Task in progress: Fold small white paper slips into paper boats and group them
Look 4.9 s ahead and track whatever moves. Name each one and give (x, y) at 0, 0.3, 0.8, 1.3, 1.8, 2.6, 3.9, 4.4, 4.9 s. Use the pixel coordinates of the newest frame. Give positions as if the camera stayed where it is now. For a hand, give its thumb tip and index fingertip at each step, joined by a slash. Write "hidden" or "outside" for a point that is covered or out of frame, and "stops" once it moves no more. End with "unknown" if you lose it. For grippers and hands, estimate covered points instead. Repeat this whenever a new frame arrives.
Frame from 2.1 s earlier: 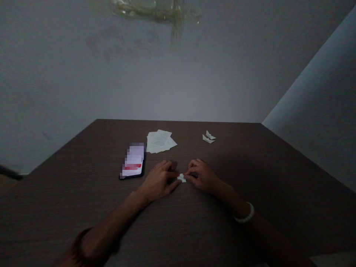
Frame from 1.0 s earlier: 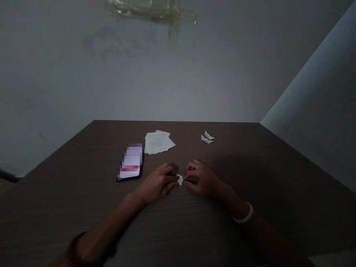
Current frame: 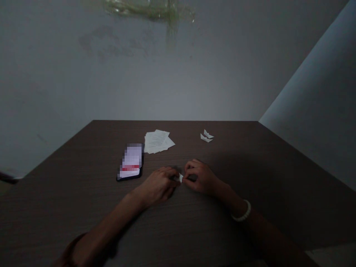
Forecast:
left hand: (174, 187)/(178, 190) (172, 188)/(180, 190) (172, 186)/(176, 188) (173, 190)/(172, 193) (174, 193)/(172, 199) (179, 182)/(176, 178) (175, 177)/(178, 176) (175, 172)/(178, 174) (177, 173)/(179, 176)
right hand: (184, 180)/(185, 180) (182, 180)/(186, 180) (181, 180)/(178, 176) (181, 179)/(178, 176) (182, 179)/(179, 176) (181, 180)/(179, 175) (180, 174)/(181, 173) (181, 173)/(181, 175) (182, 174)/(181, 176)

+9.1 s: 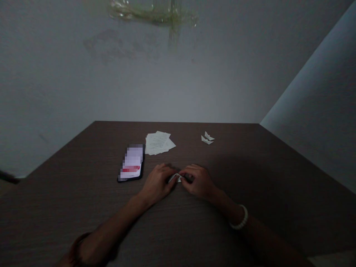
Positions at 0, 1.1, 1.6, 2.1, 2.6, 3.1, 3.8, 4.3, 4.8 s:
left hand: (178, 177)/(177, 180) (175, 176)/(174, 182) (175, 175)/(173, 183) (174, 176)/(171, 185) (174, 176)/(173, 183) (176, 177)/(178, 180) (177, 184)/(180, 182) (178, 182)/(178, 186) (177, 181)/(175, 180)

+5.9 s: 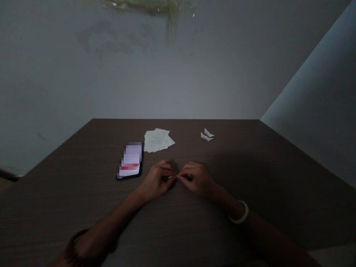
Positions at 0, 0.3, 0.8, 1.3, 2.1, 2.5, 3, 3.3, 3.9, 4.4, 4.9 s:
left hand: (177, 176)/(178, 183) (177, 174)/(177, 179) (179, 176)/(177, 180) (177, 174)/(177, 179) (176, 175)/(178, 177) (176, 178)/(178, 179) (177, 179)/(177, 179) (177, 180)/(176, 180) (173, 183)/(172, 183) (170, 193)/(171, 189) (169, 194)/(177, 186)
right hand: (179, 177)/(179, 179) (178, 174)/(178, 176) (180, 174)/(180, 177) (181, 174)/(181, 175) (183, 171)/(183, 174) (183, 170)/(185, 172) (187, 178)/(180, 178) (187, 180)/(180, 178) (185, 180)/(180, 178) (185, 181)/(180, 178) (185, 182)/(173, 176)

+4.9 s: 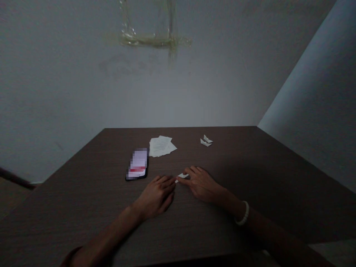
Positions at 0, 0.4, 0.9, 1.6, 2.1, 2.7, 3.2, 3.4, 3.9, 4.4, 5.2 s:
small folded white paper: (181, 177) (181, 177) (181, 177) (184, 176) (186, 172) (181, 167) (184, 171) (183, 170) (181, 172) stops
left hand: (172, 194)/(179, 187) (173, 195)/(179, 188) (172, 195)/(177, 188) (179, 180)/(180, 180) (180, 172)/(182, 174) (177, 167)/(178, 168) (181, 171)/(181, 178) (182, 169)/(180, 177) (180, 170)/(176, 181) (180, 168)/(180, 174) (177, 172)/(183, 169)
right hand: (187, 183)/(176, 178) (188, 184)/(178, 177) (192, 180)/(187, 172) (194, 180)/(190, 172) (188, 179)/(188, 172) (186, 166)/(182, 167) (186, 169)/(183, 168) (185, 171)/(182, 164) (185, 170)/(182, 163) (186, 172)/(183, 171) (185, 172)/(182, 172)

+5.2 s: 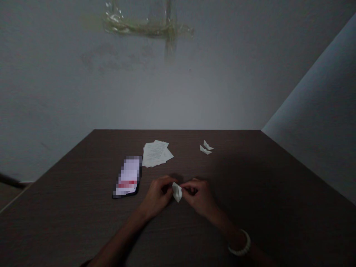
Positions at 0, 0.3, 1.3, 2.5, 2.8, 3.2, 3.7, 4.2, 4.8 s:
small folded white paper: (177, 192) (177, 192) (174, 186) (179, 185) (179, 186) (179, 186) (179, 186) (179, 187) (180, 190)
left hand: (172, 190)/(180, 185) (173, 188)/(181, 186) (170, 180)/(171, 182) (174, 183)/(172, 187) (173, 184)/(171, 190) (174, 184)/(169, 192) (173, 187)/(170, 194) (174, 186)/(176, 189) (176, 187)/(174, 197)
right hand: (182, 190)/(178, 188) (182, 190)/(178, 188) (179, 196)/(176, 188) (186, 186)/(182, 184) (185, 185)/(182, 186) (185, 184)/(187, 191) (185, 185)/(187, 193) (183, 185)/(184, 190) (183, 189)/(184, 193)

